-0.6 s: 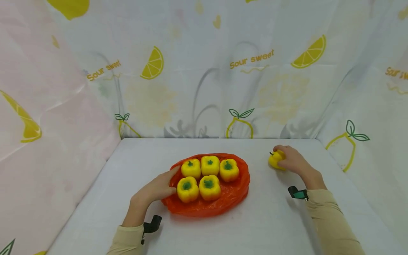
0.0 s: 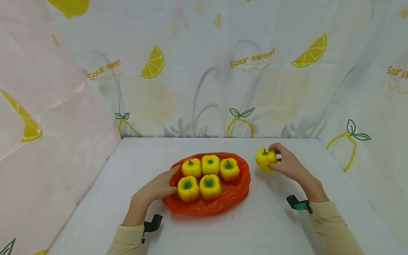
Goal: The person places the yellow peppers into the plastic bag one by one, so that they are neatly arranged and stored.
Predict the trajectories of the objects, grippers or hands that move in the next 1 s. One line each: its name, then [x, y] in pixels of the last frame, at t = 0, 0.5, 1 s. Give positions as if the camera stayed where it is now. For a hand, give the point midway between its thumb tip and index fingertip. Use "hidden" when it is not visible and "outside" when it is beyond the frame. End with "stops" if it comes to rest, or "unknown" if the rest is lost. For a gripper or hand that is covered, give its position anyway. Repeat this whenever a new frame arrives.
yellow bell pepper: [266, 160] [246, 163] [233, 180]
right hand: [266, 158] [246, 163] [233, 181]

